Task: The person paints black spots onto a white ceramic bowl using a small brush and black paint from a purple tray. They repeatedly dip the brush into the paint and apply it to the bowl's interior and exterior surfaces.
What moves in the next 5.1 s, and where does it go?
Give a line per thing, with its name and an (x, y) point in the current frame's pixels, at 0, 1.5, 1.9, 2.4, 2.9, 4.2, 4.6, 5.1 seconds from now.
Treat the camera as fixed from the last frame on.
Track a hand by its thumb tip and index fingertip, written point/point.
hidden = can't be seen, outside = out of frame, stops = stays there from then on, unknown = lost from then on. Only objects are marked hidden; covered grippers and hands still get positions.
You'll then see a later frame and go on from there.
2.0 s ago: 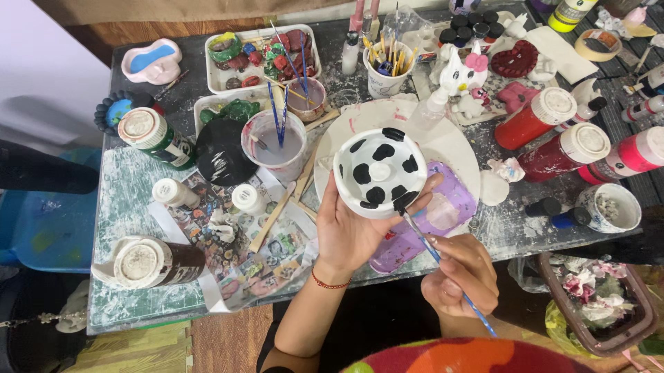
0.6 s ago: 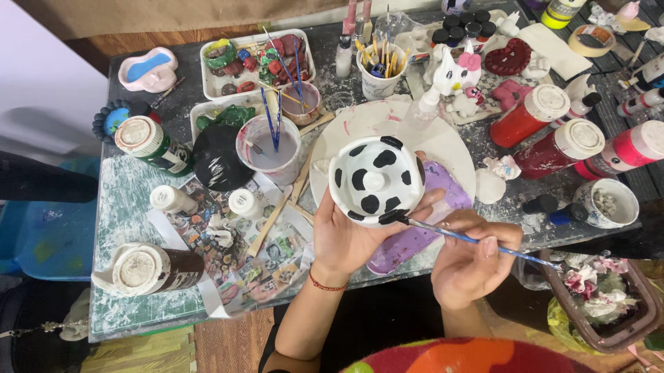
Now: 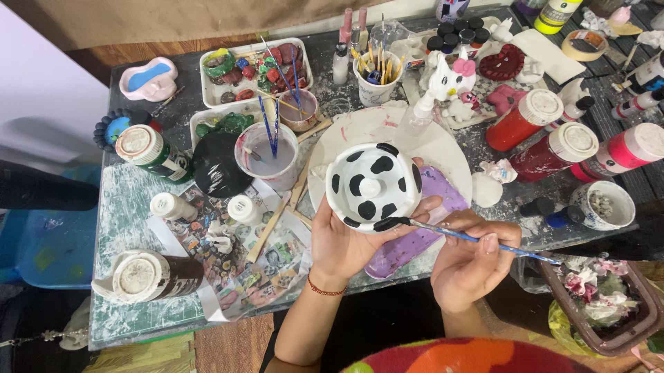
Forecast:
blue-handled paintbrush: (477, 240) (477, 229) (481, 244) (448, 262) (434, 261) (478, 271) (435, 269) (430, 274)
left hand: (330, 178)/(396, 161) (331, 176)/(389, 154) (329, 177)/(382, 153) (331, 177)/(381, 152) (328, 177)/(376, 148) (331, 178)/(378, 151) (327, 177)/(376, 150) (326, 177)/(373, 149)
right hand: (494, 237)/(479, 234) (486, 229)/(475, 224) (486, 242)/(478, 233) (445, 263)/(448, 257) (435, 272)/(443, 262) (483, 271)/(482, 260) (442, 281)/(446, 270) (441, 285)/(430, 272)

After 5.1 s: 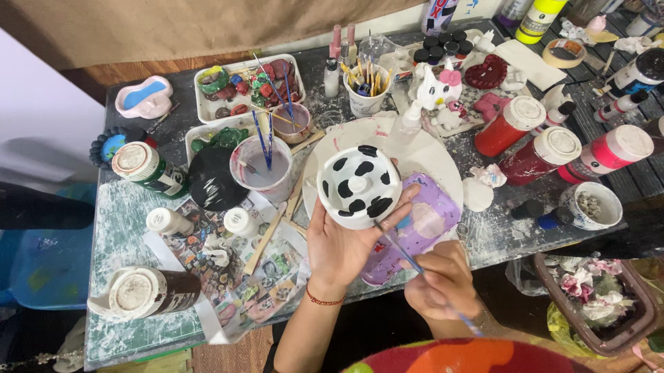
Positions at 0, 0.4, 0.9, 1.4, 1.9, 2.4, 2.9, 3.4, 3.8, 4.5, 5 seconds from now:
white ceramic bowl with black spots: (359, 186) (363, 190) (365, 189) (367, 192) (366, 192) (302, 183) (313, 183) stops
blue-handled paintbrush: (425, 277) (467, 228) (469, 241) (466, 230) (464, 227) (429, 254) (424, 251) (423, 254) (420, 256) (418, 251) (413, 253)
left hand: (321, 185)/(365, 157) (325, 188)/(373, 163) (325, 187)/(375, 164) (326, 190)/(376, 169) (325, 187)/(380, 168) (264, 198)/(298, 155) (272, 195)/(307, 155) stops
right hand: (436, 287)/(425, 275) (476, 227)/(464, 223) (476, 235)/(469, 228) (472, 224)/(466, 219) (474, 221)/(468, 220) (419, 250)/(425, 249) (413, 246)/(419, 246) (412, 249)/(419, 247) (409, 251)/(418, 249) (402, 248)/(406, 244) (394, 248)/(400, 244)

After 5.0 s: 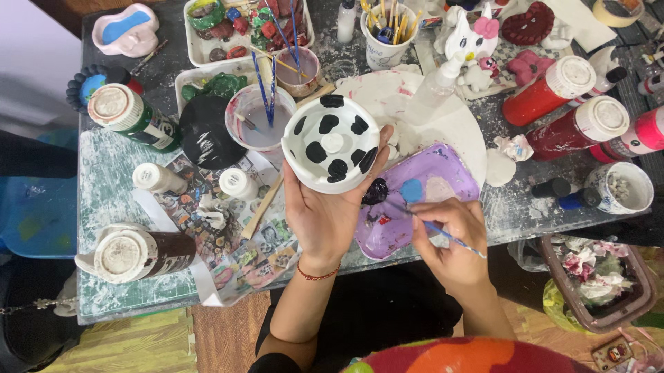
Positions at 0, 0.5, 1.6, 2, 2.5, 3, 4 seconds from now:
white ceramic bowl with black spots: (330, 144) (329, 146) (361, 153) (365, 152) stops
blue-handled paintbrush: (432, 225) (429, 226) (463, 246) (457, 245) (459, 246) (463, 245) (464, 244)
left hand: (282, 155)/(327, 112) (280, 157)/(324, 111) (312, 150)/(363, 118) (315, 150)/(363, 120) (317, 151)/(362, 122) (318, 149)/(367, 122) (322, 151)/(370, 125)
right hand: (410, 218)/(419, 215) (410, 215)/(417, 214) (457, 248)/(474, 237) (444, 238)/(460, 233) (447, 240)/(466, 235) (449, 240)/(472, 236) (457, 242)/(482, 235)

